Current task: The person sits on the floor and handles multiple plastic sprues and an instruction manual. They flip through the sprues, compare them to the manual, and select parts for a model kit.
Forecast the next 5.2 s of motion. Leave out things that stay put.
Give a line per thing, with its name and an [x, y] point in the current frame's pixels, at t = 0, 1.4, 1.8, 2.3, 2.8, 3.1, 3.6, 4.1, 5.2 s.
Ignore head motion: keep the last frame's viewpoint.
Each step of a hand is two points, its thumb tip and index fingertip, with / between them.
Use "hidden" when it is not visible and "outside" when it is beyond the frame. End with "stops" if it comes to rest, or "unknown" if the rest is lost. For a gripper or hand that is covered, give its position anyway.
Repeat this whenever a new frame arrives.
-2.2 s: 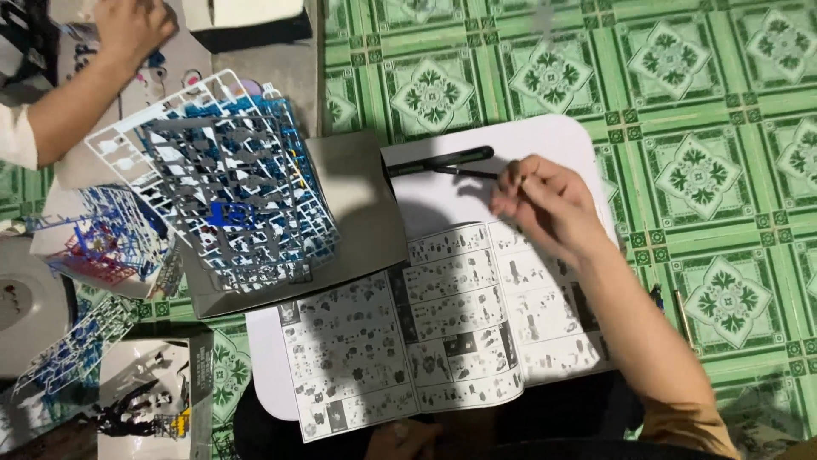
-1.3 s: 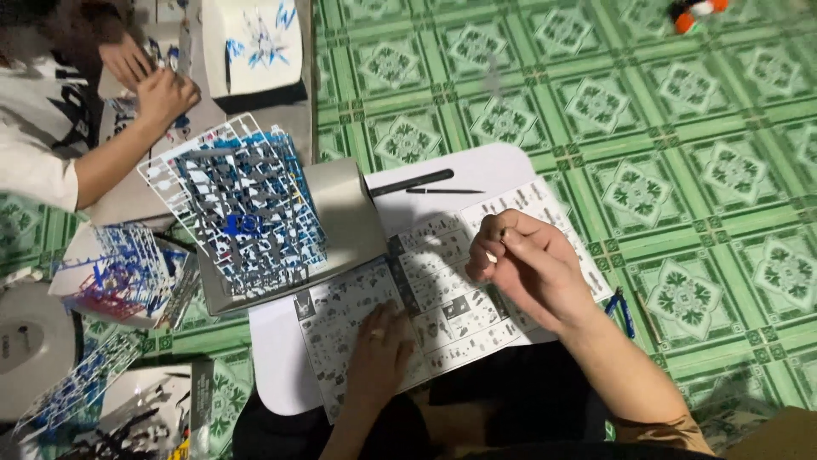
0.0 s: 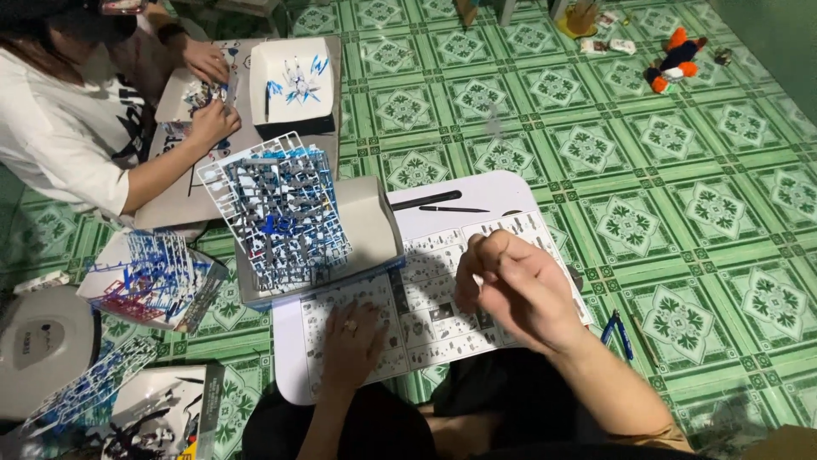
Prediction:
black pen-shaped hobby knife: [454, 210] [454, 210] [452, 207] [455, 249] [458, 297] stops
unfolded instruction manual: [434, 296] [427, 295] [427, 295] [444, 293] [449, 298] [449, 296] [456, 298] [454, 294] [458, 302]
left hand: [384, 328]/[378, 310] outside [178, 447]/[176, 438] [339, 372]/[319, 344] [330, 378]/[323, 367] [333, 375]/[317, 351] [335, 376]/[320, 352] [332, 373]/[319, 353] [279, 409]/[252, 402]
right hand: [499, 266]/[493, 275] [475, 227]/[474, 225] [468, 218]/[462, 206] [480, 267]/[475, 254] [478, 299]/[469, 286] [467, 306]/[462, 277] [462, 323]/[454, 288] [459, 322]/[453, 287] [379, 232]/[375, 218]

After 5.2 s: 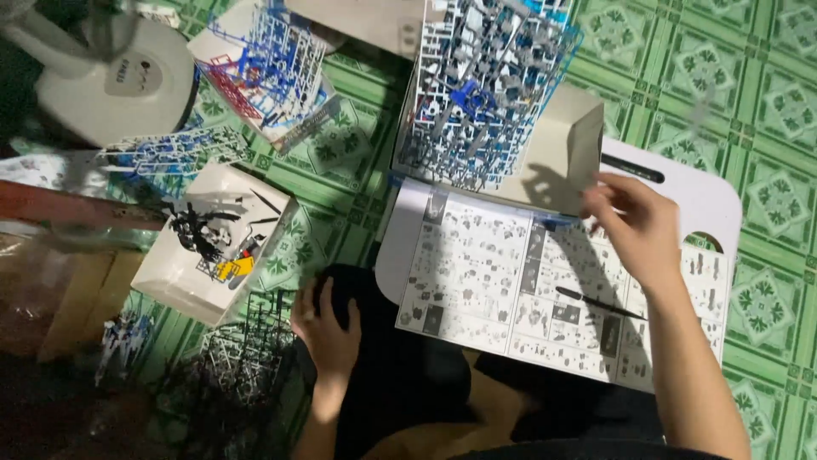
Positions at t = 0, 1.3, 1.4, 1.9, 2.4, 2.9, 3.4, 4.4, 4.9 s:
stack of blue, white and grey sprues: [483, 83] [498, 91] [499, 91] [499, 92] [526, 75] [603, 20] [577, 49] [526, 83] [524, 94]
left hand: [353, 302]/[332, 281] [468, 113]/[439, 69] [463, 107]/[429, 59] [502, 159]/[463, 62] [498, 140]/[483, 129] [521, 158]/[503, 112] [507, 145]/[500, 116] [471, 130]/[446, 76] [470, 145]/[450, 98]
right hand: [590, 200]/[592, 179] [503, 160]/[532, 109] [514, 152]/[532, 123] [510, 139]/[524, 122] [530, 125]/[541, 113] [521, 123]/[590, 100] [545, 133]/[543, 100] [512, 152]/[516, 131] [540, 156]/[565, 130]

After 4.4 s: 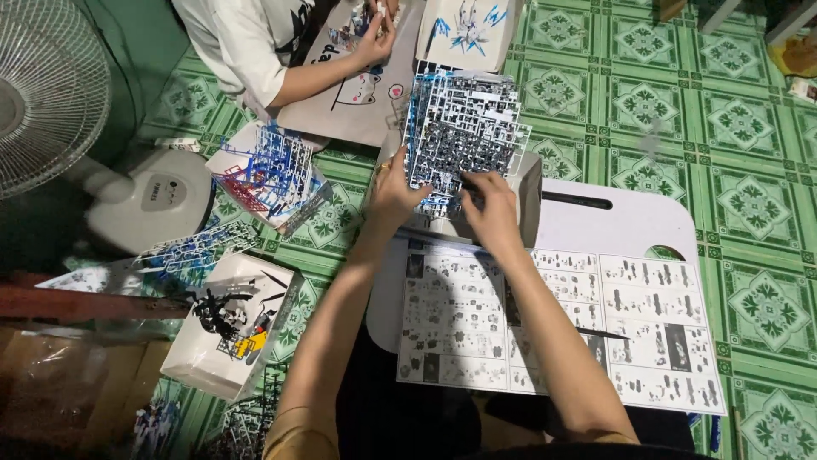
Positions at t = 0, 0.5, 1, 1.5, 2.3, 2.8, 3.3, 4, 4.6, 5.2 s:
stack of blue, white and grey sprues: [462, 141] [459, 149] [463, 146] [465, 153] [465, 158] [465, 164] [467, 177] [456, 151] stops
left hand: [431, 183]/[405, 145] [431, 194]/[408, 161] [420, 193]/[408, 173] [450, 177]/[410, 140] [452, 197]/[409, 131] [454, 194]/[414, 124] [406, 170]/[397, 138] [378, 108]/[402, 97] [416, 170]/[416, 164] [424, 211]/[414, 221]
right hand: [462, 194]/[462, 177] [483, 193]/[498, 170] [491, 197]/[523, 161] [475, 183]/[488, 180] [492, 212]/[525, 147] [477, 207]/[520, 140] [512, 178]/[535, 143] [513, 128]/[511, 130] [511, 178]/[527, 158] [502, 195]/[498, 185]

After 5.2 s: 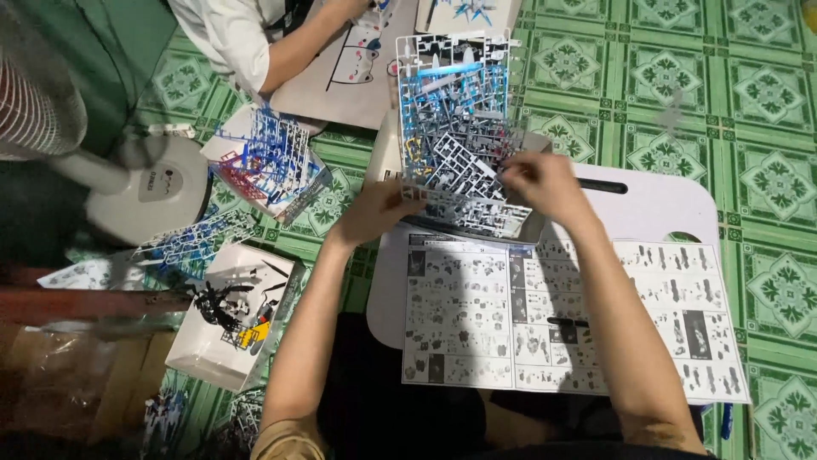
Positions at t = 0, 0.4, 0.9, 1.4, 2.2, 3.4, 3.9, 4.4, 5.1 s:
small light grey sprue: [465, 166] [464, 177] [476, 150] [490, 151] [510, 140] [478, 158] [467, 211] hidden hidden
left hand: [425, 201]/[414, 212] [422, 218]/[401, 231] [414, 228]/[423, 214] [419, 219]/[411, 223] [417, 214]/[402, 228] [430, 217]/[424, 197] [423, 224]/[419, 213] [429, 207]/[395, 215] [420, 200]/[414, 179]
right hand: [508, 181]/[504, 170] [495, 177]/[492, 166] [515, 132]/[503, 122] [533, 125]/[525, 110] [564, 116]/[558, 98] [539, 122]/[517, 119] [488, 194]/[471, 189] [495, 186]/[478, 193] [490, 166]/[494, 135]

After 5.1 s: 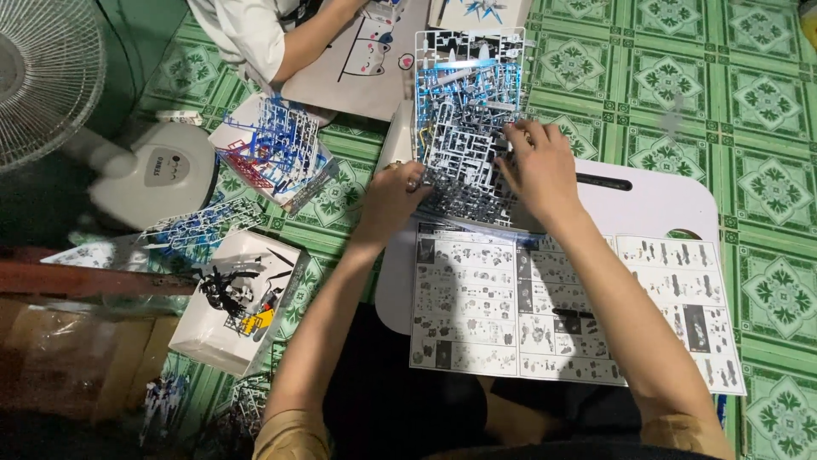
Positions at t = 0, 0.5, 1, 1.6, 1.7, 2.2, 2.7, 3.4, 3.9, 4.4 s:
unfolded instruction manual: [572, 309] [572, 309] [572, 309] [590, 318] [590, 312] [576, 300] [566, 292] [572, 297] stops
dark grey sprue with rows of round parts: [470, 164] [470, 152] [478, 157] [471, 153] [469, 152] [466, 196] [474, 200] [505, 197] [602, 195] [625, 198]
left hand: [429, 192]/[424, 170] [422, 161]/[405, 129] [441, 157]/[450, 166] [416, 149]/[439, 142] [412, 150]/[439, 144] [436, 192]/[436, 184] [436, 182]/[444, 175] [451, 178]/[478, 166] [477, 183]/[532, 165] [515, 308]/[519, 272]
right hand: [501, 159]/[507, 129] [509, 160]/[500, 116] [549, 128]/[548, 114] [473, 244]/[463, 247] [469, 240]/[459, 243] [436, 270]/[433, 243] [429, 245]/[442, 233] [501, 293]/[495, 282] [684, 242]/[658, 241] [708, 250]/[684, 244]

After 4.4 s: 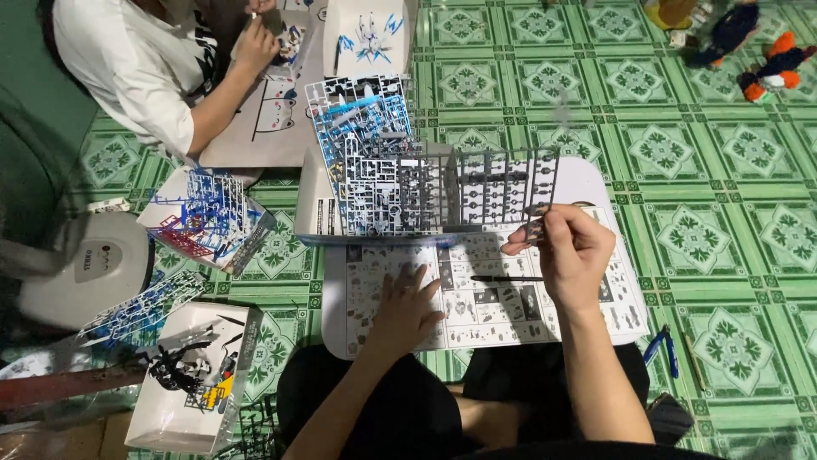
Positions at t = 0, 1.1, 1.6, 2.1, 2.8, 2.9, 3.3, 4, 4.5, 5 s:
dark grey sprue with rows of round parts: [485, 189] [462, 212] [505, 208] [521, 212] [508, 226] [510, 230] [498, 226] [477, 223] [444, 240] [346, 283]
large light grey sprue: [383, 194] [383, 194] [383, 194] [383, 194] [383, 194] [383, 194] [383, 194] [383, 194] [383, 194] [359, 196]
left hand: [444, 312]/[441, 277] [385, 254]/[391, 229] [429, 250]/[434, 224] [447, 247]/[451, 220] [428, 257]/[435, 234] [428, 260]/[435, 237] [420, 250]/[424, 235] [406, 246]/[410, 230] [384, 260]/[387, 241] [326, 289]/[326, 285]
right hand: [557, 215]/[540, 215] [533, 232]/[520, 228] [579, 233]/[560, 228] [597, 241]/[578, 239] [578, 253]/[566, 249] [573, 255]/[563, 248] [556, 254]/[551, 243] [559, 259]/[550, 241] [510, 271]/[508, 252] [415, 193]/[415, 179]

